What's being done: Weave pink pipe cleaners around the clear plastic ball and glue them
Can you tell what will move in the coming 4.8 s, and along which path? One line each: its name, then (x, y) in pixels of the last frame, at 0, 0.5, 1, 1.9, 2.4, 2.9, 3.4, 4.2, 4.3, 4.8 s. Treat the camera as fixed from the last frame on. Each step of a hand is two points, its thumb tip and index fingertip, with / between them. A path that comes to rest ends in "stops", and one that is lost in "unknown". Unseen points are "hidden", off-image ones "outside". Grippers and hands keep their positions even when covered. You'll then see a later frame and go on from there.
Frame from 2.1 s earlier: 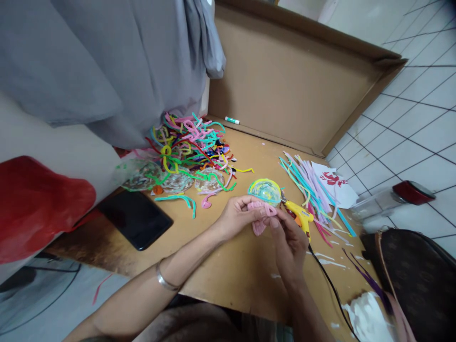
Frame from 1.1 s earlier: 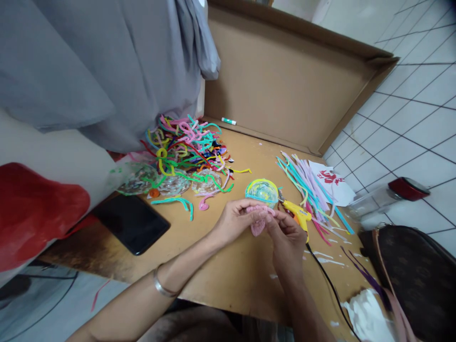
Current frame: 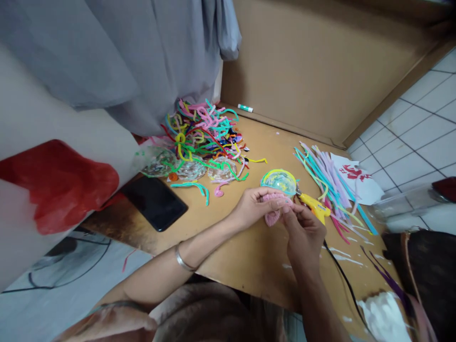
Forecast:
woven pink pipe cleaner piece: (278, 201) (270, 193) (267, 190) (284, 218) (279, 202) (277, 202) (279, 204) stops
left hand: (289, 204)/(286, 204) (283, 194)/(279, 195) (279, 189)/(274, 193) (297, 228)/(292, 229) (291, 205)/(286, 213) (290, 204)/(282, 208) (286, 202)/(283, 208) stops
right hand: (283, 206)/(280, 209) (284, 205)/(277, 207) (279, 212)/(273, 205) (291, 204)/(301, 188) (288, 208)/(277, 208) (288, 208)/(278, 201) (286, 205)/(279, 203) (283, 206)/(277, 204) stops

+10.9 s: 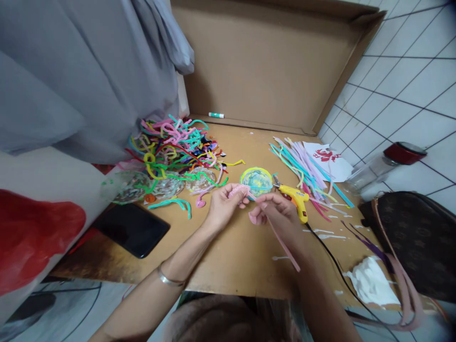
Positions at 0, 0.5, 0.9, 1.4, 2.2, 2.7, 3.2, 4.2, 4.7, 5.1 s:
woven pink pipe cleaner piece: (241, 192) (256, 213) (259, 217) (255, 205) (252, 201) (255, 203) (254, 204) stops
left hand: (250, 189)/(248, 194) (270, 219)/(264, 222) (272, 223)/(269, 226) (263, 205)/(261, 210) (259, 198)/(255, 199) (258, 197)/(256, 203) (258, 199)/(258, 204) (258, 200)/(258, 201) (257, 196)/(256, 204) (256, 197)/(255, 209)
right hand: (261, 202)/(258, 203) (264, 200)/(262, 202) (264, 197)/(270, 182) (266, 201)/(256, 200) (260, 202)/(254, 198) (260, 200)/(257, 201) (259, 201)/(257, 198) (257, 203)/(254, 202) (255, 204)/(251, 202) (255, 202)/(251, 206)

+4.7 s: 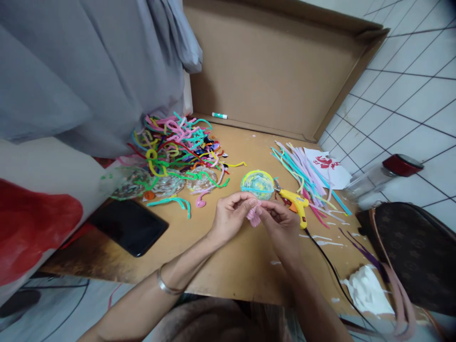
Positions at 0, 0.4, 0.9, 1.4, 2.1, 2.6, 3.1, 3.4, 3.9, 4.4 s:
woven pink pipe cleaner piece: (253, 210) (255, 210) (255, 205) (245, 196) (251, 204) (254, 207) (255, 207) (255, 205) (252, 203) (249, 198)
red-handled scissors: (281, 196) (281, 196) (281, 196) (281, 196) (281, 196) (281, 196) (281, 195) (282, 197) (291, 207) (281, 229)
left hand: (259, 200)/(258, 207) (258, 200)/(257, 212) (262, 205)/(257, 204) (254, 197)/(250, 200) (263, 201)/(257, 211) (266, 205)/(260, 213) (264, 204)/(260, 212) (263, 203)/(260, 210) (263, 201)/(257, 208) (256, 196)/(253, 203)
right hand: (257, 207)/(253, 205) (257, 205)/(253, 209) (259, 205)/(258, 211) (275, 202)/(269, 204) (297, 211)/(297, 203) (305, 208)/(300, 205) (282, 205)/(279, 205) (287, 201)/(281, 203) (302, 203)/(296, 204) (277, 231)/(281, 213)

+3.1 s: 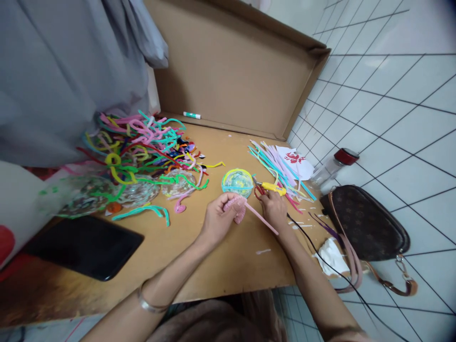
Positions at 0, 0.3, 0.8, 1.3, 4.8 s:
woven pink pipe cleaner piece: (237, 203) (237, 201) (234, 200) (231, 195) (236, 206)
red-handled scissors: (259, 190) (261, 191) (269, 199) (262, 220) (250, 226)
left hand: (245, 199)/(242, 207) (245, 198)/(242, 205) (244, 197)/(240, 204) (238, 192)/(236, 200) (242, 197)/(237, 211)
right hand: (261, 198)/(258, 200) (265, 195)/(261, 197) (278, 194)/(273, 196) (259, 223)/(261, 206) (245, 221)/(237, 219)

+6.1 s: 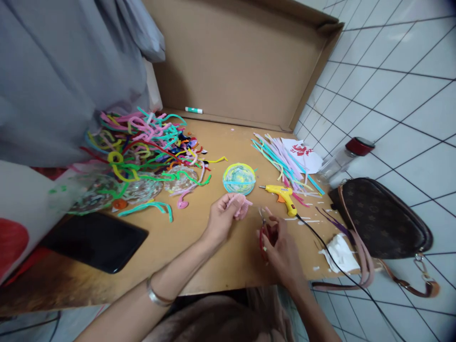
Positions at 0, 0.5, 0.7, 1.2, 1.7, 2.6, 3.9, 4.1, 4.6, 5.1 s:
woven pink pipe cleaner piece: (239, 203) (230, 195) (232, 194) (239, 203) (260, 217) (259, 215) (240, 201) (234, 192) (240, 201) (241, 202)
yellow hot glue gun: (282, 195) (282, 195) (282, 195) (282, 194) (298, 190) (281, 189) (285, 194) (285, 193) (293, 189) (282, 188)
red-handled scissors: hidden (279, 215) (276, 216) (283, 197) stops
short pink pipe cleaner offcut: hidden (272, 200) (271, 206) (279, 223) stops
left hand: (246, 197)/(245, 207) (239, 190)/(235, 199) (240, 190)/(237, 201) (245, 194)/(242, 204) (267, 214)/(266, 225) (263, 213)/(263, 223) (246, 195)/(245, 202) (240, 190)/(240, 197) (248, 194)/(245, 202) (248, 196)/(247, 204)

